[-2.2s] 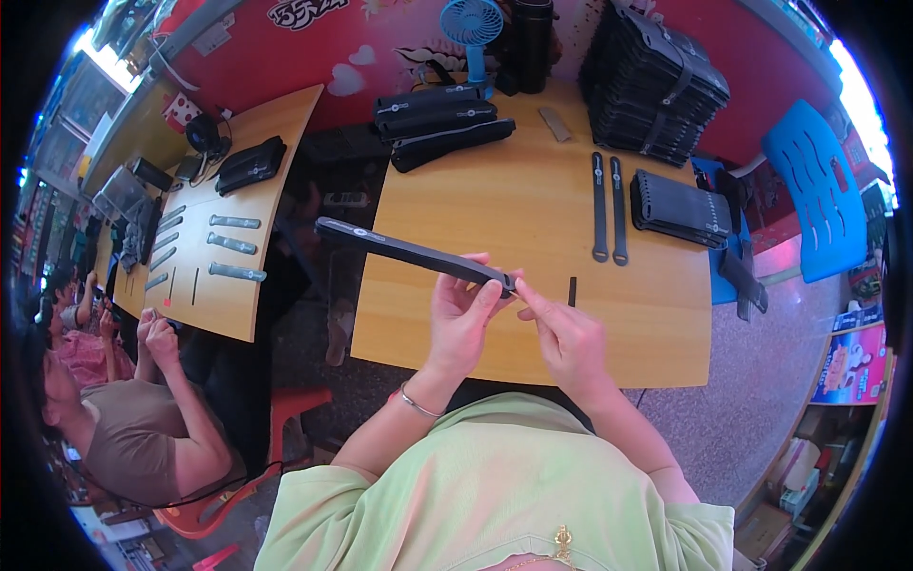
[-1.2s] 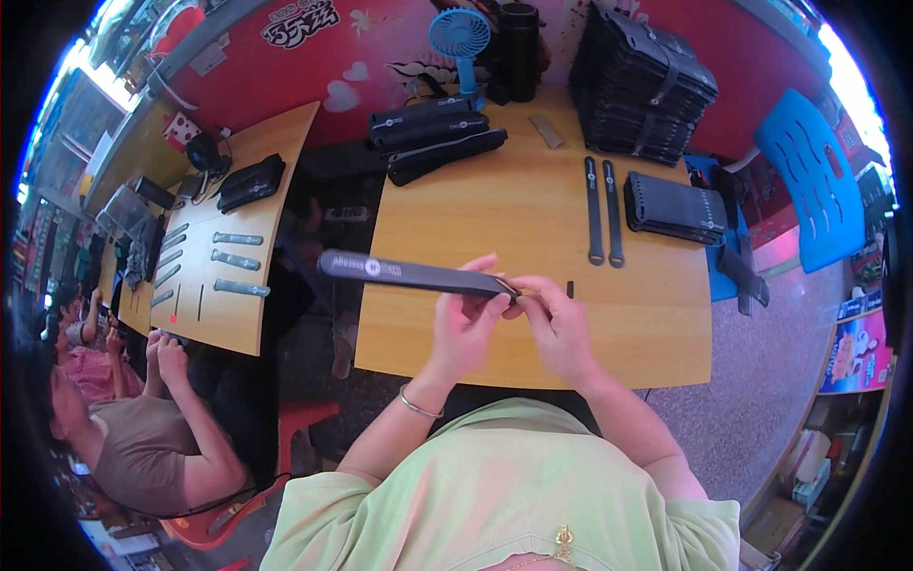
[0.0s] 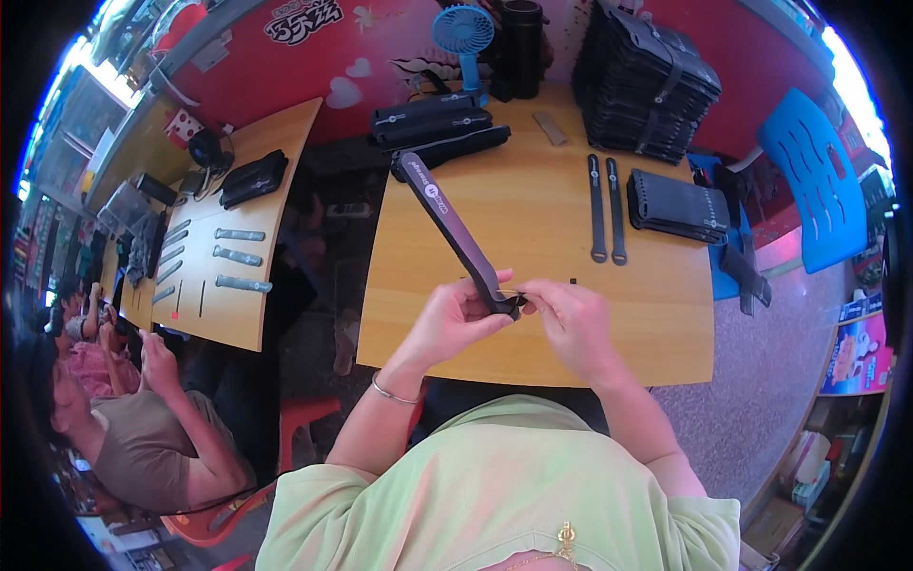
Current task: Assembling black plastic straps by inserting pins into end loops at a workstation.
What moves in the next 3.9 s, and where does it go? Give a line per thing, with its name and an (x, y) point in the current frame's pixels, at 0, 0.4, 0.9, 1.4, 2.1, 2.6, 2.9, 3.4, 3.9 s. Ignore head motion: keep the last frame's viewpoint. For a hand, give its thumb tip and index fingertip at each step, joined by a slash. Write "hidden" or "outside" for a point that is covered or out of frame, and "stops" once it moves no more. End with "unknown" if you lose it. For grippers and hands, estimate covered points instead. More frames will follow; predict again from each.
stack of black logo straps: (454, 231) (481, 257) (444, 250) (462, 254) (461, 316) (400, 270) (412, 269) (421, 258) (420, 252)
single black logo strap: hidden hidden hidden hidden (581, 259) (553, 230) (564, 208) (575, 201) (574, 206)
left hand: (510, 315)/(512, 269) (507, 350)/(517, 322) (474, 275)/(475, 267) (511, 287)/(504, 283) (442, 346)/(437, 348) (396, 291)/(415, 300) (419, 282)/(447, 269) (448, 294)/(463, 267) (476, 288)/(480, 258)
right hand: (540, 294)/(528, 285) (577, 272)/(561, 259) (538, 334)/(543, 277) (501, 336)/(514, 278) (639, 219)/(636, 218) (571, 244)/(572, 233) (563, 248)/(570, 232) (574, 243)/(581, 223) (542, 287)/(535, 259)

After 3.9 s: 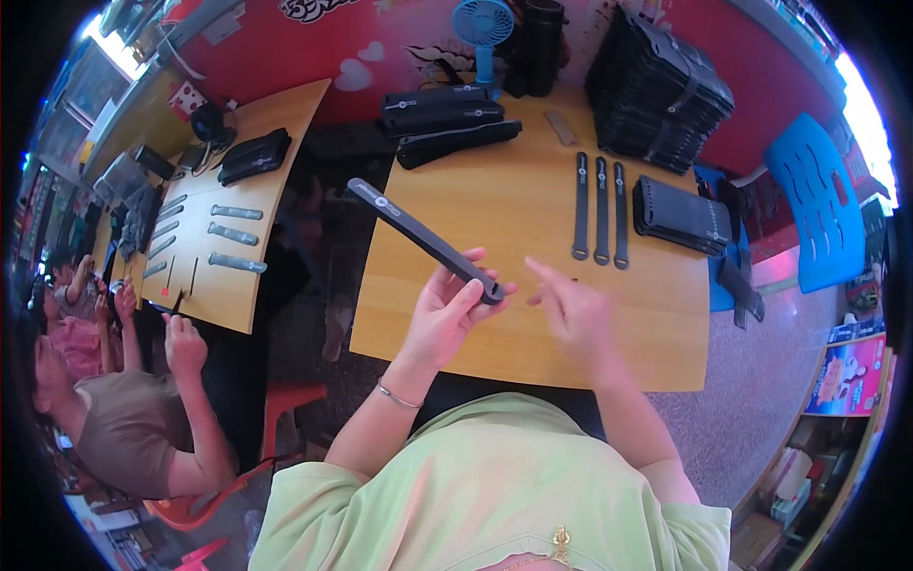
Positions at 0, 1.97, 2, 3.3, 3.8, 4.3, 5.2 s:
stack of black logo straps: (425, 240) (414, 316) (414, 318) (427, 224) (454, 209) (453, 233) (469, 247)
thin wooden pick: hidden hidden hidden (504, 277) (511, 283) (510, 291) (541, 310)
left hand: (480, 281)/(486, 251) (508, 283)/(494, 255) (508, 283)/(494, 257) (505, 278)/(485, 257) (510, 292)/(505, 254) (513, 299)/(516, 279) (490, 269)/(500, 260)
right hand: (547, 284)/(541, 256) (521, 298)/(518, 262) (521, 300)/(517, 264) (517, 286)/(519, 277) (527, 289)/(522, 289) (532, 291)/(531, 287) (543, 328)/(549, 291)

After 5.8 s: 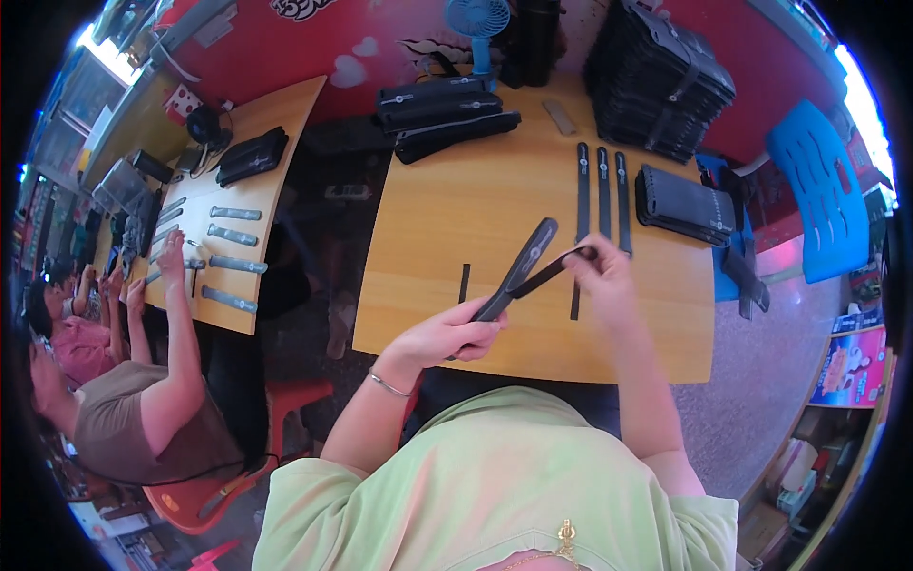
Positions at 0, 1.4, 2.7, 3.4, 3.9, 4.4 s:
stack of black logo straps: (509, 285) (434, 259) (423, 257) stops
single black logo strap: (539, 278) (544, 207) (561, 184) stops
left hand: (499, 327)/(504, 325) (432, 264)/(451, 274) (422, 249)/(443, 258) (423, 247)/(439, 260) (427, 248)/(439, 260) (432, 253)/(441, 263)
right hand: (572, 249)/(580, 254) (544, 263)/(555, 239) (686, 291)/(675, 284) (671, 285)/(660, 285) stops

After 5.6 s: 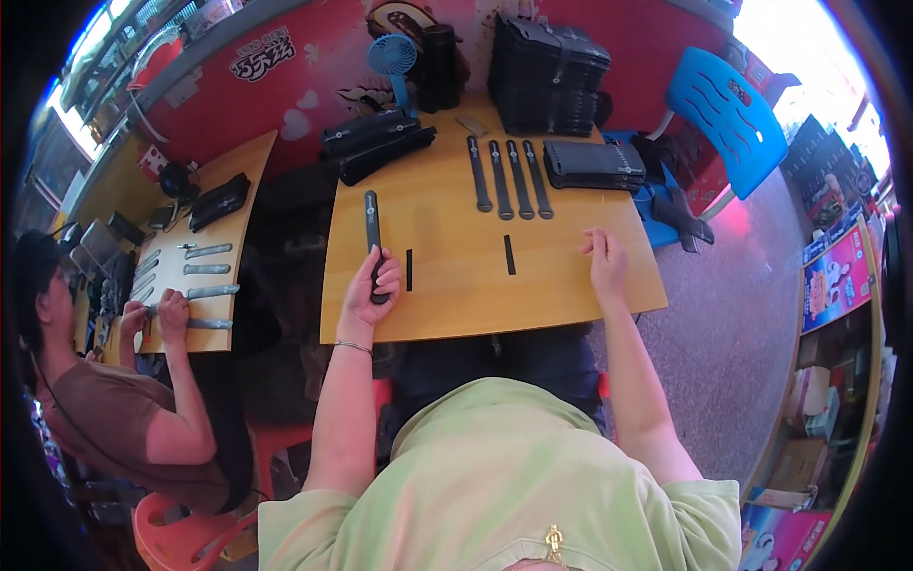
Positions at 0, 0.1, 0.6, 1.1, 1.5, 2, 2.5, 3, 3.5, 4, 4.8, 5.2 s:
stack of black logo straps: (375, 246) (375, 245) (375, 245) (373, 247) (371, 244) (397, 219) (396, 227) (384, 238) (381, 239) (377, 247) (404, 301) (402, 297)
left hand: (378, 243)/(387, 251) (379, 243)/(388, 251) (377, 242)/(388, 251) (369, 243)/(389, 249) (369, 248)/(390, 245) (400, 229)/(418, 212) (432, 247)/(438, 229) (436, 253)/(435, 232) (440, 256)/(435, 237) (444, 258)/(435, 239) (460, 264)/(443, 253) (464, 267)/(446, 253)
right hand: (601, 226)/(592, 229) (602, 226)/(592, 229) (602, 226)/(592, 230) (599, 229)/(590, 233) (596, 229)/(586, 234) (595, 236)/(584, 237) (492, 267)/(475, 245) (489, 283)/(473, 260) stops

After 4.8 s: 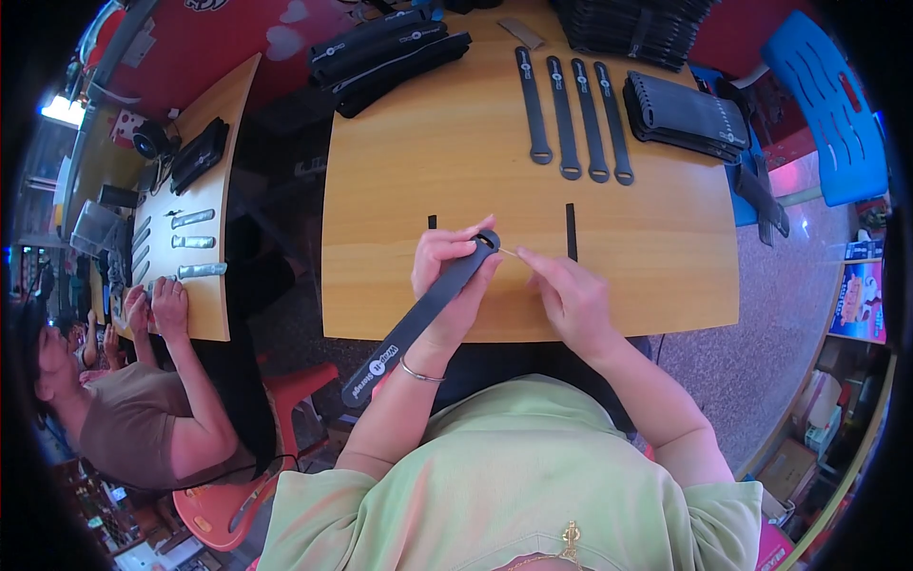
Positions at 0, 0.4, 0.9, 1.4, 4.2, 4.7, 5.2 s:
stack of black logo straps: (422, 313) (420, 304) (421, 303) (432, 255) (440, 254) (453, 252) (423, 261)
thin wooden pick: (511, 254) (514, 255) (523, 260) (524, 235) (513, 232) (515, 233) (494, 237)
left hand: (502, 254)/(479, 244) (507, 256)/(483, 241) (508, 254)/(483, 239) (523, 271)/(508, 231) unknown
right hand: (542, 278)/(528, 245) (540, 274)/(531, 248) (544, 273)/(533, 242) (549, 257)/(537, 225) (540, 253)/(528, 225) (537, 253)/(525, 225) (524, 253)/(514, 225)

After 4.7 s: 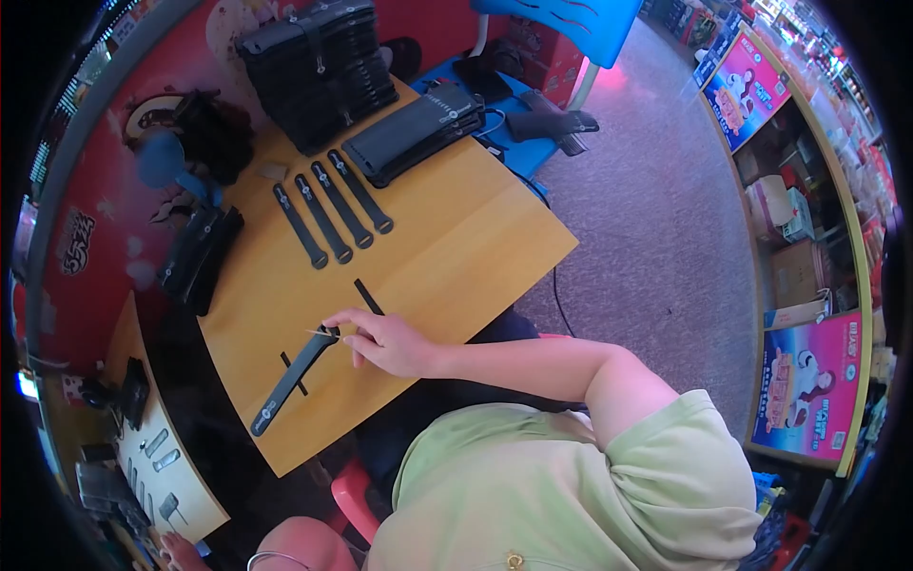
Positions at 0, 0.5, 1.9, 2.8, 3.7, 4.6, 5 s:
stack of black logo straps: (295, 375) (285, 393) (299, 382) (279, 385) (239, 340) (266, 332) (235, 354)
thin wooden pick: (327, 335) (318, 347) (339, 330) (334, 349) (288, 332) (293, 330) (296, 328)
right hand: (351, 337)/(331, 324) (345, 343)/(327, 329) (363, 331)/(343, 314) (359, 339)/(336, 328) (309, 327)/(299, 320) (291, 311)/(275, 309) (314, 340)/(291, 316)

